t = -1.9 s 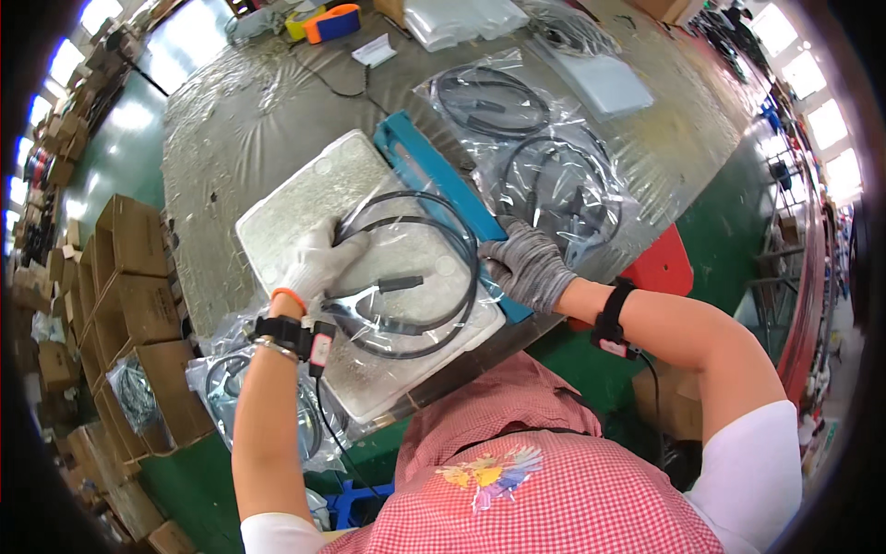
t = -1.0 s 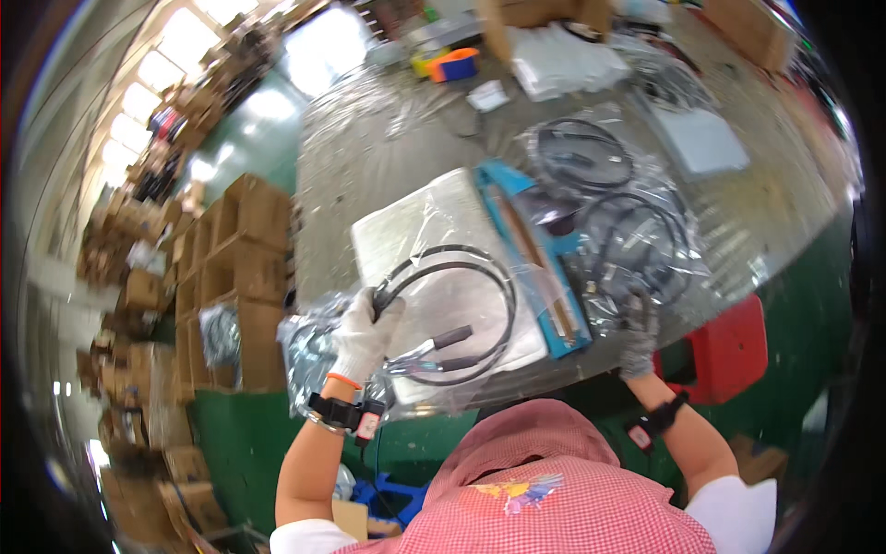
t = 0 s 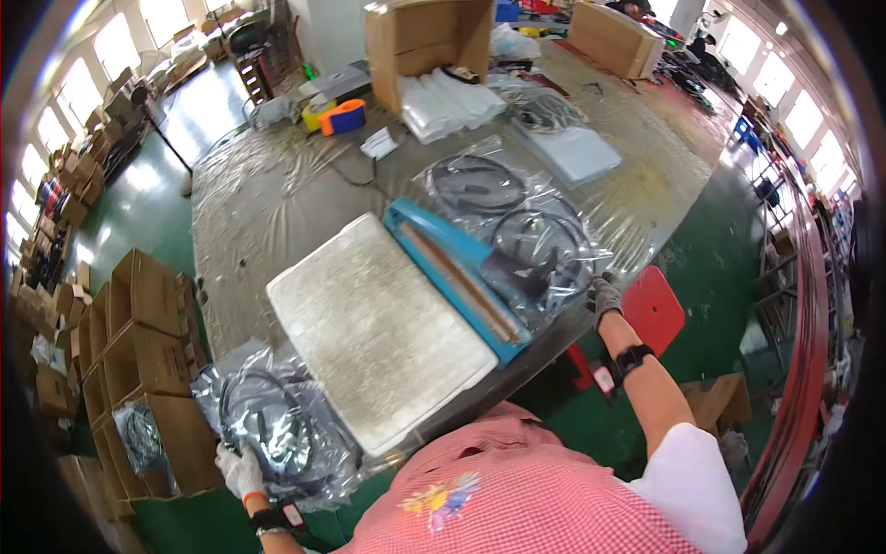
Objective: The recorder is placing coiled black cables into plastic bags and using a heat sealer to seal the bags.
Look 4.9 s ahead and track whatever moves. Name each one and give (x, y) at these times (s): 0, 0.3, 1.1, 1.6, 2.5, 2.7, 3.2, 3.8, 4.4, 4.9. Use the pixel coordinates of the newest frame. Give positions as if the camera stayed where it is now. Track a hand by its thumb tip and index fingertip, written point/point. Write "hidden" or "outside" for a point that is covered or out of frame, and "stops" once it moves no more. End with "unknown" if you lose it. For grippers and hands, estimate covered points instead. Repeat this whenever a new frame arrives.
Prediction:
black coiled cable in clear bag: (540, 256) (531, 265) (506, 104) (356, 301) (419, 319) (412, 322) (418, 322) (421, 328) (422, 328) (401, 336)
blue heat sealer: (460, 270) (460, 270) (460, 270) (460, 270) (460, 270) (446, 263) (443, 263) (447, 268) (445, 267) (458, 274)
left hand: (240, 444)/(222, 448) (251, 410)/(227, 401) (392, 138)/(395, 124) (291, 239)/(311, 242) (424, 256)/(422, 263) (413, 254)/(409, 264) (415, 245)/(405, 261) (389, 281)/(377, 275) (390, 281)/(381, 273) (373, 290)/(362, 290)
right hand: (591, 273)/(598, 270) (580, 267)/(589, 277) outside (494, 323)/(504, 304) (475, 224)/(476, 224) (485, 309)/(487, 278) (487, 310)/(497, 277) (487, 305)/(498, 281) (485, 308)/(497, 284) (497, 285)/(498, 273)

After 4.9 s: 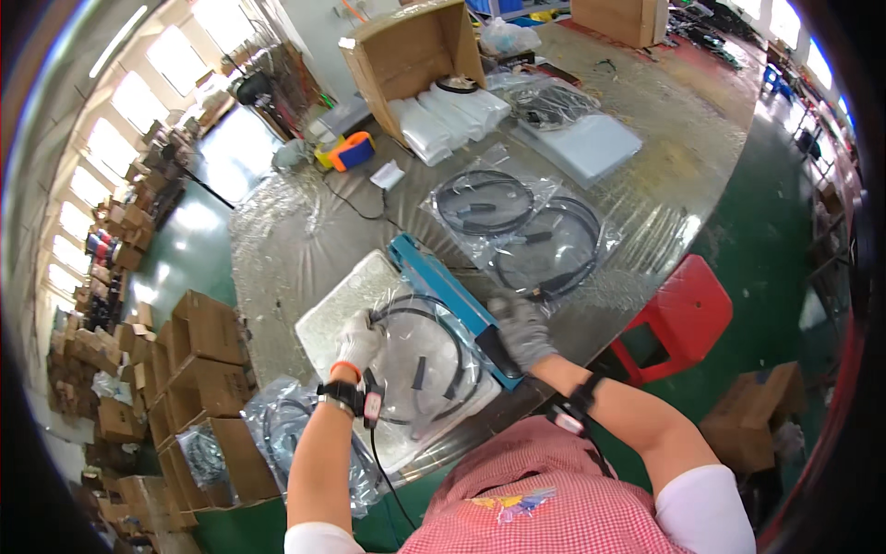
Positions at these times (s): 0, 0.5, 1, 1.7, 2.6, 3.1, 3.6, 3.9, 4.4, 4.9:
black coiled cable in clear bag: (419, 360) (354, 428) (254, 479) (323, 435) (297, 437) stops
black coiled cable in clear bag: (485, 202) (485, 202) (485, 202) (485, 202) (485, 200) (423, 88) (280, 435) (372, 394) (426, 376) (414, 360)
blue heat sealer: (451, 305) (451, 297) (451, 297) (451, 297) (451, 297) (451, 297) (451, 297) (451, 297) (451, 297) (437, 292)
left hand: (384, 321)/(376, 321) (306, 448)/(314, 447) (233, 466)/(233, 456) (308, 453)/(282, 435) (331, 417)/(314, 398) (383, 312)/(356, 279) (289, 319)/(317, 322) (388, 302)/(388, 308) (432, 300)/(428, 311) (404, 297)/(403, 307)
right hand: (499, 309)/(504, 293) (435, 414)/(443, 377) (265, 455)/(236, 402) (387, 459)/(407, 461) (531, 180)/(542, 196) (449, 78)/(441, 77) (544, 241)/(505, 194) (507, 410)/(510, 404) (466, 280)/(467, 277) (493, 342)/(494, 306)

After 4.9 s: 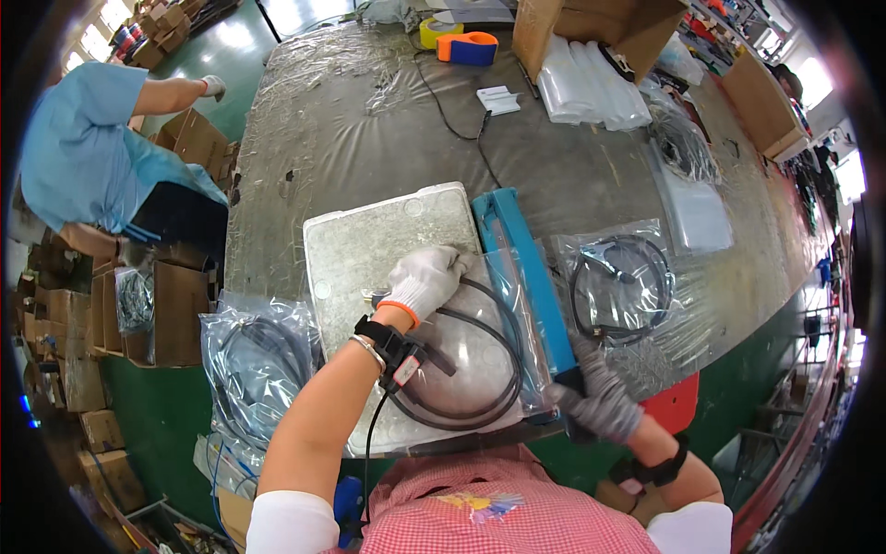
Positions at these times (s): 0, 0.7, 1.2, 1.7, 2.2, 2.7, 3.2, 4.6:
black coiled cable in clear bag: (454, 350) (468, 352) (471, 353) (465, 361) (465, 361) (465, 361) (465, 361) (308, 403)
left hand: (466, 261)/(453, 267) (469, 244)/(448, 250) (476, 249)/(451, 250) (483, 225)/(479, 221) (592, 213)/(606, 215) (640, 331)/(631, 298) (594, 384)/(586, 349) (251, 385)/(260, 370)
right hand: (553, 379)/(564, 335) (538, 375)/(553, 335) (541, 371)/(558, 331) (539, 371)/(555, 332) (522, 366)/(539, 328) (584, 335)/(581, 322) (762, 361)/(755, 341) (544, 417)/(540, 408)

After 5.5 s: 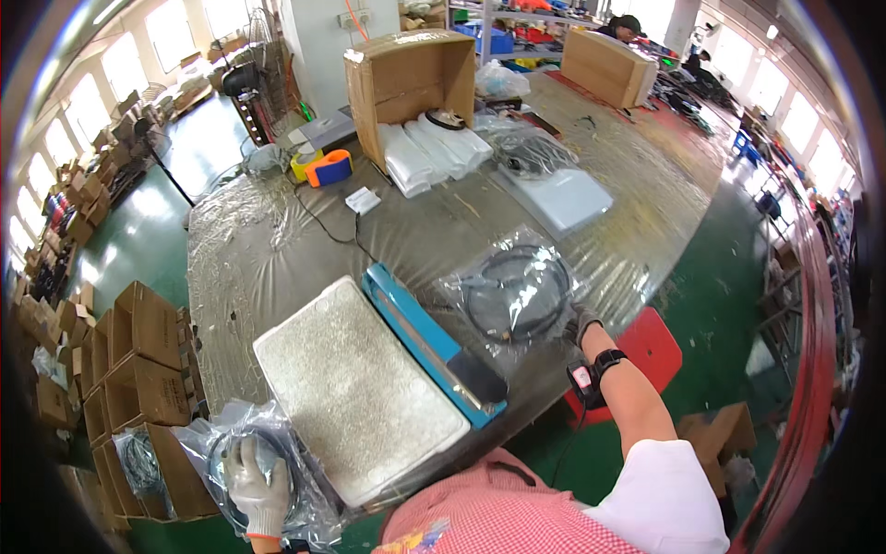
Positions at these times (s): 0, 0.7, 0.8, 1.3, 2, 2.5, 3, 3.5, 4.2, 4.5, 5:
black coiled cable in clear bag: (515, 292) (511, 135) (496, 122) (335, 421) (352, 421) (342, 401) (393, 409) (388, 390) (395, 386) (396, 385) (385, 382)
left hand: (280, 470)/(251, 446) (380, 351)/(356, 307) (379, 340)/(348, 293) (234, 356)/(258, 348) (285, 375)/(305, 378) (283, 349)/(294, 343) (410, 334)/(410, 337) (389, 307)/(386, 313) (355, 333)/(349, 338) (354, 331)/(348, 334) (346, 330)/(336, 335)
right hand: (569, 299)/(567, 311) (522, 114)/(509, 111) (525, 98)/(509, 95) (458, 272)/(453, 256) (383, 389)/(385, 371) (393, 417)/(424, 401) (455, 346)/(459, 330) (467, 387)/(461, 347) (466, 376)/(458, 344) (461, 371)/(455, 342) (451, 368)/(447, 342)

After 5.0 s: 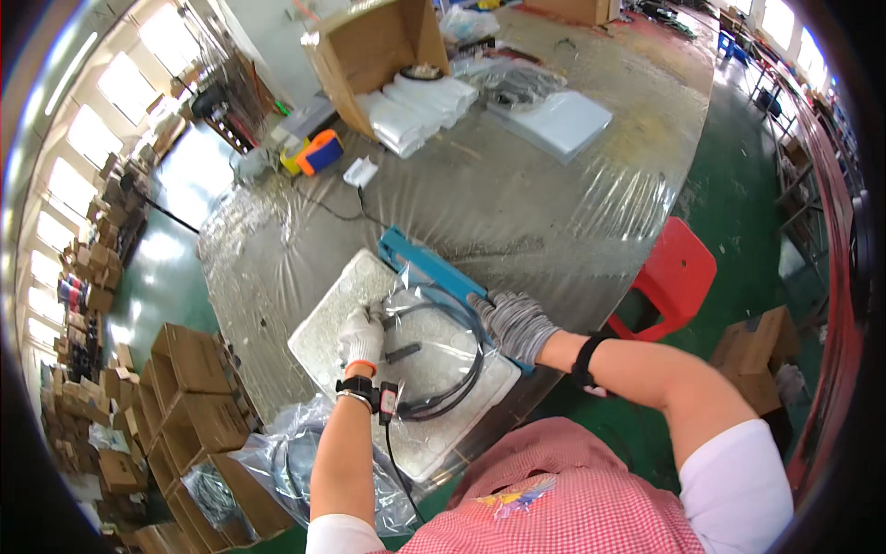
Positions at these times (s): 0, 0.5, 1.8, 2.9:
black coiled cable in clear bag: (426, 352) (363, 419) (317, 433) hidden
blue heat sealer: (450, 294) (468, 304) stops
left hand: (376, 309)/(368, 317) (302, 435)/(311, 441) (328, 465)/(294, 439) (791, 208)/(782, 211)
right hand: (488, 321)/(478, 296) (614, 310)/(604, 321) (671, 402)/(657, 406) (798, 332)/(789, 336)

